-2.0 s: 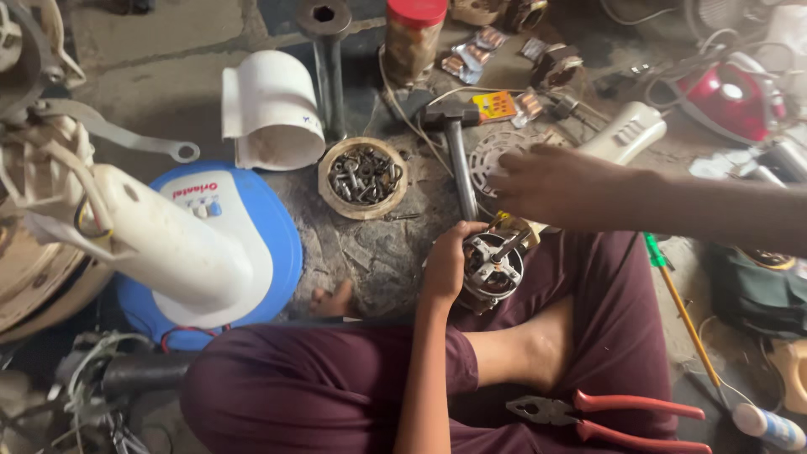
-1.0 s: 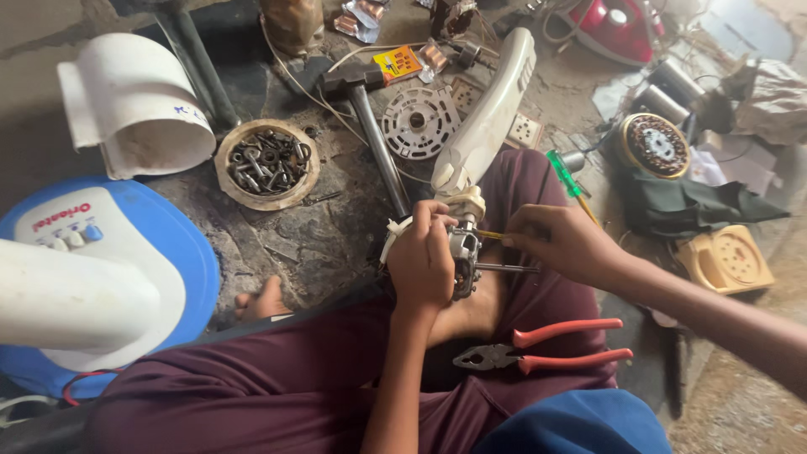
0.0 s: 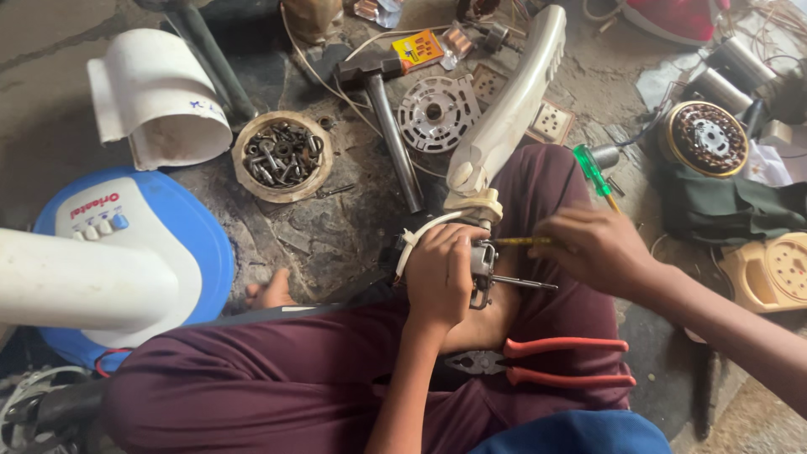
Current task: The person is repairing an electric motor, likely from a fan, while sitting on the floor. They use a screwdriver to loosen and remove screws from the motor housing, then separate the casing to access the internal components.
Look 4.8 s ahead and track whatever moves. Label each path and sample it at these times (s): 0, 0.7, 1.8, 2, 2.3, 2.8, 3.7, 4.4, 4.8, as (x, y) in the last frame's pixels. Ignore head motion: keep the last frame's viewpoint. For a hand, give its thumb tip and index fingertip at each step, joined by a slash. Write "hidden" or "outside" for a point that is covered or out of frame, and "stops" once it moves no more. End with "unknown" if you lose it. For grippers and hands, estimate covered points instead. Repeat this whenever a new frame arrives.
small yellow screwdriver: (535, 241) (529, 245) (530, 251) (530, 252) (530, 250) (520, 255) (520, 255) (524, 245) (523, 245)
left hand: (462, 240)/(483, 236) (455, 234)/(470, 208) (451, 224)/(479, 239) (450, 223)/(479, 239) (451, 223)/(480, 240) (448, 223)/(471, 233) (446, 227)/(473, 236) (445, 231)/(467, 217) (445, 230)/(469, 214)
right hand: (533, 249)/(540, 237) (527, 256)/(535, 238) (537, 263)/(534, 242) (536, 258)/(540, 243) (540, 254)/(541, 239) (525, 264)/(527, 252) (522, 259)/(528, 260) (532, 254)/(541, 239) (528, 255)/(537, 237)

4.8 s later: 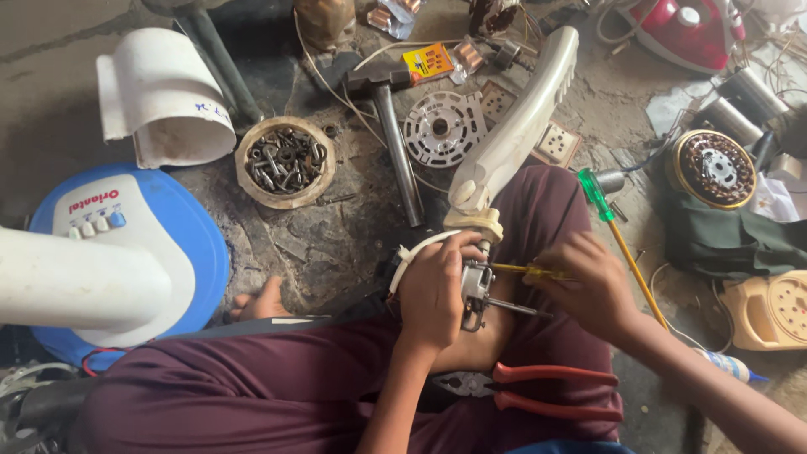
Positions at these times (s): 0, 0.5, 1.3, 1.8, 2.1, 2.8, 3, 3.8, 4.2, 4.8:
small yellow screwdriver: (530, 270) (528, 275) (528, 268) (528, 268) (530, 278) (507, 274) (529, 273) (527, 277) (527, 274) (522, 266)
right hand: (534, 281)/(544, 263) (531, 282)/(541, 268) (536, 278)/(543, 261) (536, 280)/(542, 263) (525, 294)/(528, 269) (502, 274)/(507, 276) (538, 281)/(535, 280) (532, 283)/(530, 276) (531, 281)/(532, 274) (527, 269)/(523, 274)

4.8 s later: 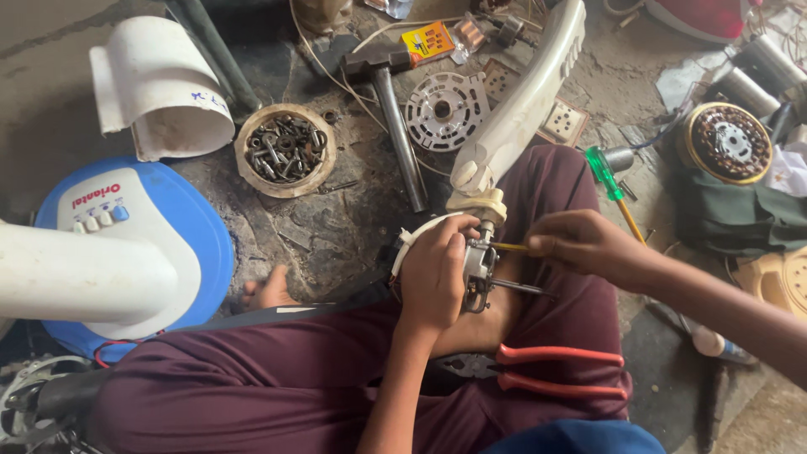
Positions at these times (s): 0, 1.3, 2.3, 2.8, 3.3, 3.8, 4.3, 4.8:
small yellow screwdriver: (527, 250) (525, 255) (530, 254) (537, 242) (543, 241) (527, 245) (518, 252) (529, 247)
right hand: (532, 252)/(528, 257) (528, 259)/(526, 264) (529, 272)/(535, 261) (537, 258)/(536, 245) (542, 236)/(545, 237) (524, 235)/(537, 265) (531, 252)/(530, 249) (537, 255)/(538, 237)

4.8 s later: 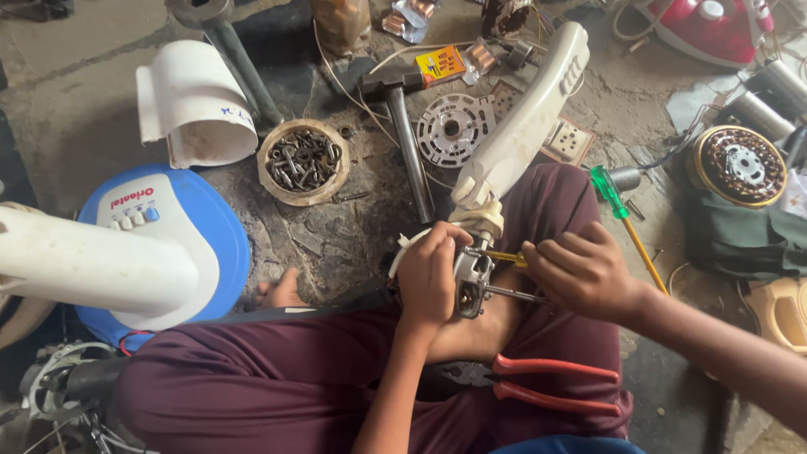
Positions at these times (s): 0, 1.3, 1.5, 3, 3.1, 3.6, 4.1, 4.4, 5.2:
fan motor with white plastic arm: (478, 216) (472, 231) (476, 222) (474, 228) (474, 229) (474, 231) (476, 224) (480, 225) (477, 218)
small yellow screwdriver: (520, 260) (546, 316) (521, 332) (505, 322) (507, 325) (507, 323) (523, 332) (610, 332) hidden
left hand: (445, 238)/(465, 242) (431, 274)/(410, 259) (463, 293)/(378, 241) (463, 285)/(405, 249) (463, 286)/(404, 250) (460, 287)/(402, 251) (449, 277)/(401, 252) (414, 265)/(391, 251) (413, 258)/(391, 242)
right hand: (528, 269)/(528, 250) (554, 323)/(550, 315) (522, 343)/(519, 328) (516, 339)/(513, 320) (513, 338)/(512, 323) (515, 320)/(514, 337) (532, 334)/(529, 332) (583, 329)/(579, 292) (533, 287)/(539, 298)

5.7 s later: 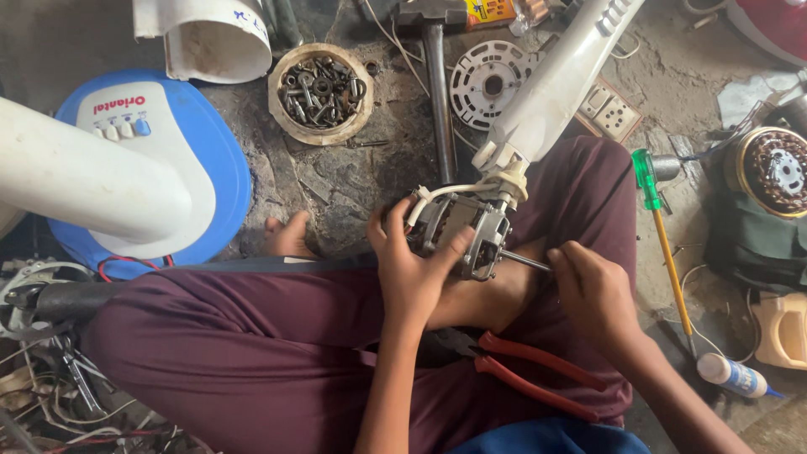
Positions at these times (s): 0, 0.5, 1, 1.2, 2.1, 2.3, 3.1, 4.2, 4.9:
left hand: (467, 233)/(410, 198) (478, 254)/(416, 199) (477, 253)/(419, 201) (477, 252)/(419, 202) (478, 252)/(418, 201) (478, 252)/(416, 201) (480, 254)/(418, 202) (478, 252)/(418, 201) (474, 249)/(417, 199)
right hand: (557, 254)/(562, 258) (548, 263)/(552, 272) (546, 263)/(551, 269) (542, 264)/(548, 268) (543, 263)/(549, 267) (545, 262)/(548, 268) (549, 255)/(557, 283) (552, 252)/(551, 286) (548, 265)/(550, 285)

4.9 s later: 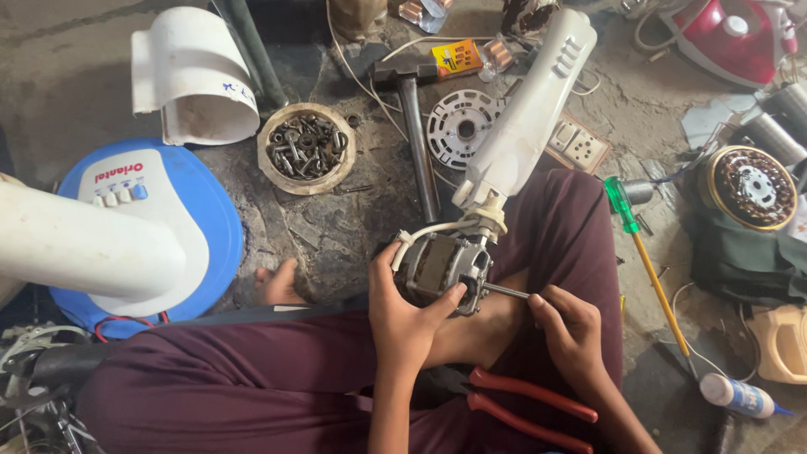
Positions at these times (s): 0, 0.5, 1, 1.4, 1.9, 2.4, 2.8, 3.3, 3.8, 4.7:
right hand: (537, 296)/(542, 317) (545, 298)/(542, 314) (549, 298)/(542, 313) (549, 296)/(542, 313) (552, 296)/(546, 315) (551, 295)/(544, 313) (547, 295)/(540, 315) (548, 296)/(541, 316) (549, 295)/(543, 316) (539, 285)/(537, 260)

